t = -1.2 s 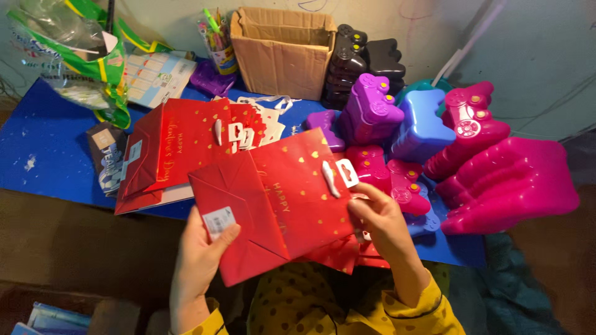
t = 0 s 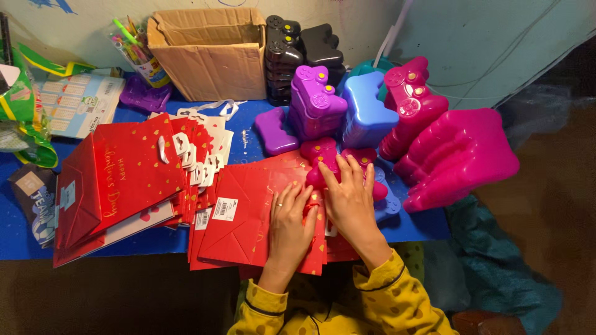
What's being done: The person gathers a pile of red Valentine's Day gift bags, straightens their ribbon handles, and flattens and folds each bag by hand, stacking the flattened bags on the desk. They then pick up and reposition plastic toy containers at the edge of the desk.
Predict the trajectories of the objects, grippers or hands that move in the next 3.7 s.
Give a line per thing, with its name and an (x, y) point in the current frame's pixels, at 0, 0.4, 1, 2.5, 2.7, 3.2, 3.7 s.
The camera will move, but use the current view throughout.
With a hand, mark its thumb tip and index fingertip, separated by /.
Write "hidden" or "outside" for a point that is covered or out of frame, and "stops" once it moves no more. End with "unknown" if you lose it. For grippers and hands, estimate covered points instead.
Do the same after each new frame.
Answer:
pink controller-shaped container base: (320, 168) (318, 171) (284, 202) (295, 194) (297, 196) (293, 199) (258, 210)
pink controller-shaped container lid: (321, 160) (320, 163) (286, 194) (307, 192) (310, 193) (305, 196) (321, 181)
left hand: (315, 208)/(310, 186) (302, 211)/(295, 182) (302, 219)/(277, 191) (312, 215)/(305, 185) (315, 214)/(305, 185) (310, 224)/(299, 189) (241, 206)/(264, 191)
right hand: (324, 191)/(322, 160) (321, 194)/(320, 160) (291, 231)/(295, 188) (303, 224)/(299, 196) (305, 223)/(299, 198) (303, 229)/(295, 203) (314, 209)/(321, 186)

